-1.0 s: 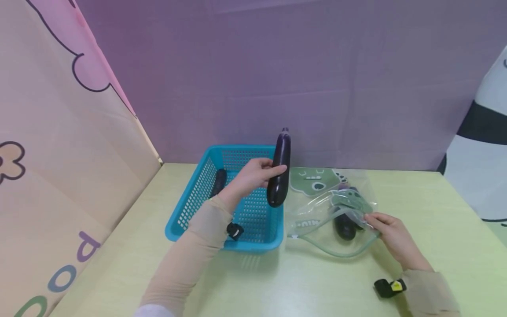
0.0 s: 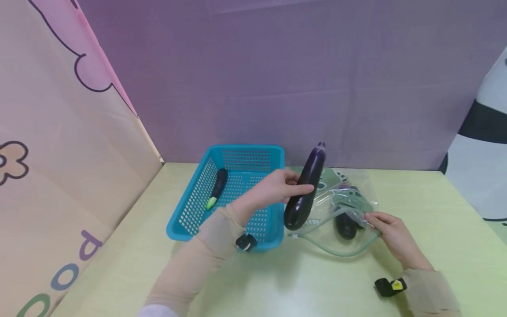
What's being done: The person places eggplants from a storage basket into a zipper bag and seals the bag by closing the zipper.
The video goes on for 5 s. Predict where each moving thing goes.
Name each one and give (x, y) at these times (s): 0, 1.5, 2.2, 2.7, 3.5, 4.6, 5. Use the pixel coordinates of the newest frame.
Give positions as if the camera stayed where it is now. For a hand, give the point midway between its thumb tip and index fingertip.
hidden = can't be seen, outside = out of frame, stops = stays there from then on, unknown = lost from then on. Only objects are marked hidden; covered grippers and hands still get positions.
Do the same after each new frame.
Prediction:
large glossy purple eggplant: (306, 188) (317, 247) (325, 252) (328, 249) (336, 240) (335, 231) (334, 228)
left hand: (312, 188) (321, 249) (325, 259) (331, 249) (342, 238) (339, 226) (336, 224)

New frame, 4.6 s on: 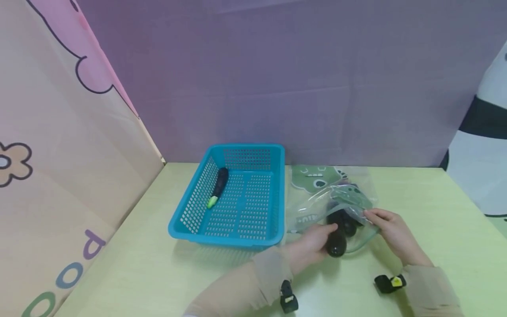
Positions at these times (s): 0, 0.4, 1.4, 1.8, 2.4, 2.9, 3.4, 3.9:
large glossy purple eggplant: (335, 228) (334, 225) (332, 218) (331, 214) (331, 211) (331, 209) (330, 208) hidden
left hand: (340, 224) (336, 222) (333, 213) (332, 210) (334, 207) (334, 199) (312, 231) unknown

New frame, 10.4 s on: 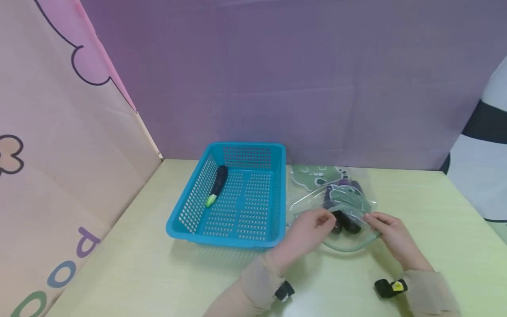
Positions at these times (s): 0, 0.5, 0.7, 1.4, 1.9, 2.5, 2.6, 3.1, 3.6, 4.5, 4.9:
left hand: (337, 220) (322, 206) (312, 200) (292, 188) (286, 178) (277, 161) (274, 158) (265, 155) (255, 161) (234, 166) (230, 167)

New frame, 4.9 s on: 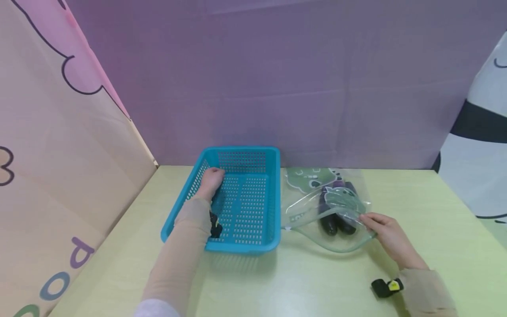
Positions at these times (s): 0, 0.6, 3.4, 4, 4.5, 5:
left hand: (225, 172) (224, 175) (225, 185) stops

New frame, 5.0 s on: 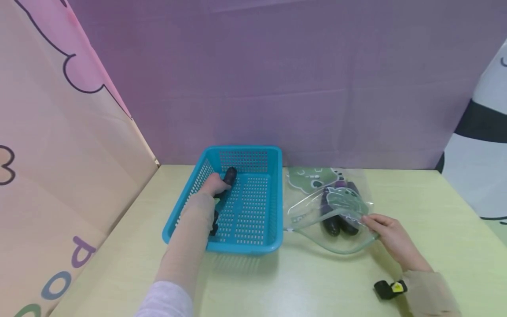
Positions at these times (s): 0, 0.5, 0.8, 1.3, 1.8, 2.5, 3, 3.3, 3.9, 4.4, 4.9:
small eggplant with green stem: (225, 187) (228, 183) (231, 182) (235, 179) (237, 173) (237, 165) (237, 162) (242, 160) (250, 157) (265, 161) (274, 165)
left hand: (228, 184) (233, 183) (236, 181) (239, 176) (240, 167) (240, 160) (242, 157) (246, 154) (256, 151) (270, 156) (280, 158)

